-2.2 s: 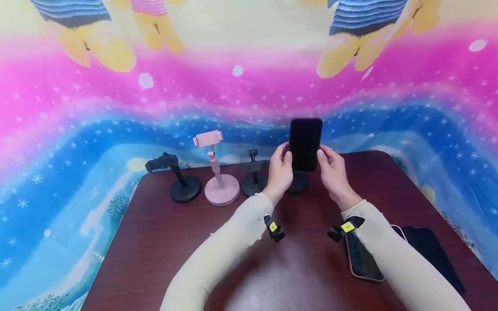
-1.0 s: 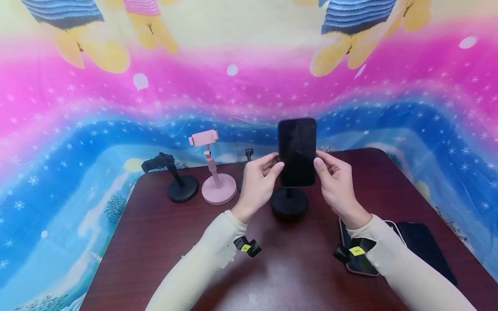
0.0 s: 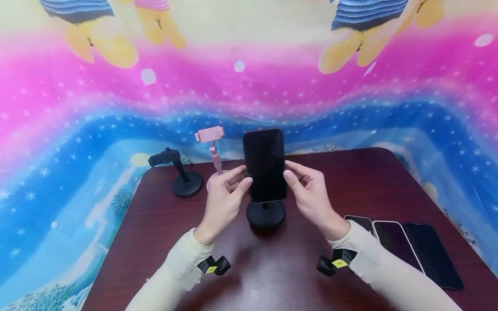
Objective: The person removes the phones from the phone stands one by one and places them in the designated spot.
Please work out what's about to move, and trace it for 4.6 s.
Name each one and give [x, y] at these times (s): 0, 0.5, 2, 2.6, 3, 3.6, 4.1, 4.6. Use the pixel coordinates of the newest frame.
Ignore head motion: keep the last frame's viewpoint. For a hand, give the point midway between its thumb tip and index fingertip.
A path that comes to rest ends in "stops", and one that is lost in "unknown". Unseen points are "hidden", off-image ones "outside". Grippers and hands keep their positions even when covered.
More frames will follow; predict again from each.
black smartphone: [265, 165] [255, 176] [258, 189] stops
black phone stand with wide clamp: [265, 205] [257, 212] [255, 221] stops
left hand: [253, 172] [244, 182] [245, 193] [245, 194] [246, 193] stops
right hand: [284, 167] [275, 177] [275, 189] [272, 178] [263, 168] [255, 168] stops

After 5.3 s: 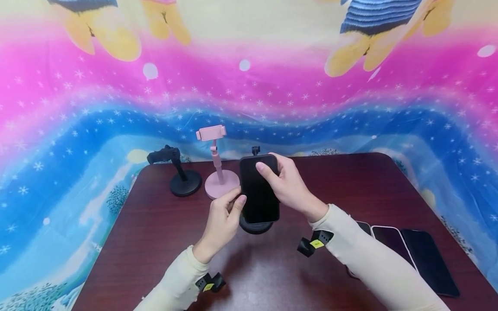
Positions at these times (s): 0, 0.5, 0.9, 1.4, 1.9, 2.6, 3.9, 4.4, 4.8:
black smartphone: [260, 189] [259, 187] [259, 187] [258, 186] [259, 186] [259, 182] [259, 177] stops
black phone stand with wide clamp: [256, 225] [256, 224] [255, 223] [256, 223] [256, 221] [256, 218] [257, 215] stops
right hand: [257, 166] [257, 165] [256, 162] [255, 160] [256, 159] [257, 155] [257, 150] stops

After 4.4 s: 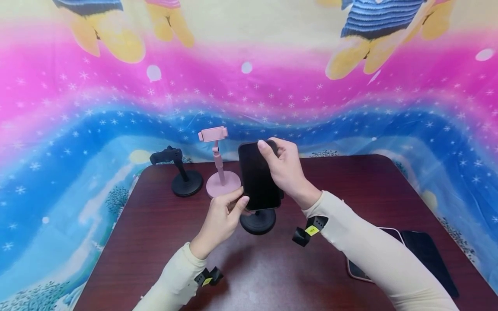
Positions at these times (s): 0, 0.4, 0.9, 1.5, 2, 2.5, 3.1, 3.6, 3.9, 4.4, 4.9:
black smartphone: [260, 175] [260, 175] [259, 173] [259, 171] [259, 168] [259, 168] [260, 166] [261, 163] [261, 162] [279, 141] [277, 154]
right hand: [260, 149] [260, 148] [260, 147] [258, 143] [261, 141] [261, 141] [264, 140] [269, 138] [268, 136] [295, 112] [283, 120]

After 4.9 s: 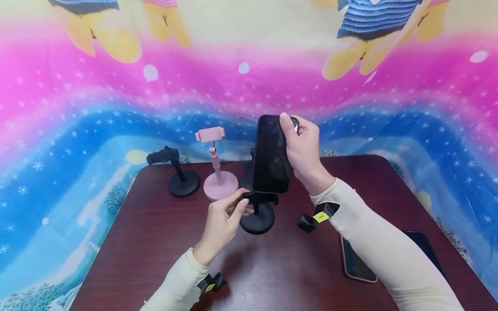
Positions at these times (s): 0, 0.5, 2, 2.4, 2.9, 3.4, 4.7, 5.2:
black smartphone: [274, 154] [275, 159] [288, 184] [291, 190] [301, 198] [316, 208] [337, 224] [340, 226]
black phone stand with wide clamp: [257, 209] [257, 209] [256, 209] [256, 209] [259, 208] [266, 204] [294, 181] [297, 176]
left hand: [252, 196] [251, 196] [252, 195] [254, 195] [257, 195] [264, 191] [295, 161] [300, 154]
right hand: [280, 120] [279, 125] [291, 153] [295, 159] [306, 167] [321, 179] [343, 201] [349, 205]

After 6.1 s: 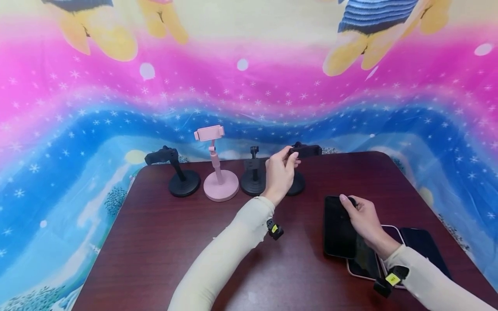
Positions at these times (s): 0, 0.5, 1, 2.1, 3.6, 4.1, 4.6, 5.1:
black smartphone: [340, 226] [336, 231] [334, 236] [333, 240] [332, 240] [332, 241] [331, 241] [329, 244]
right hand: [347, 205] [340, 210] [336, 213] [332, 218] [331, 219] [332, 220] [331, 220] [329, 223]

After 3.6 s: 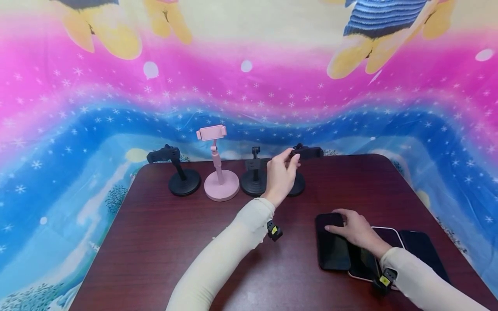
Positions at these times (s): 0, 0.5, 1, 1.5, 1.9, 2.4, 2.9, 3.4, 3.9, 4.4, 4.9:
black smartphone: [332, 242] [333, 242] [332, 243] [329, 246] [330, 247] [335, 250] [332, 247] [332, 248] [335, 252] [338, 257] [338, 257]
right hand: [332, 221] [333, 221] [332, 221] [330, 225] [329, 225] [331, 228] [332, 226] [328, 228] [326, 235] stops

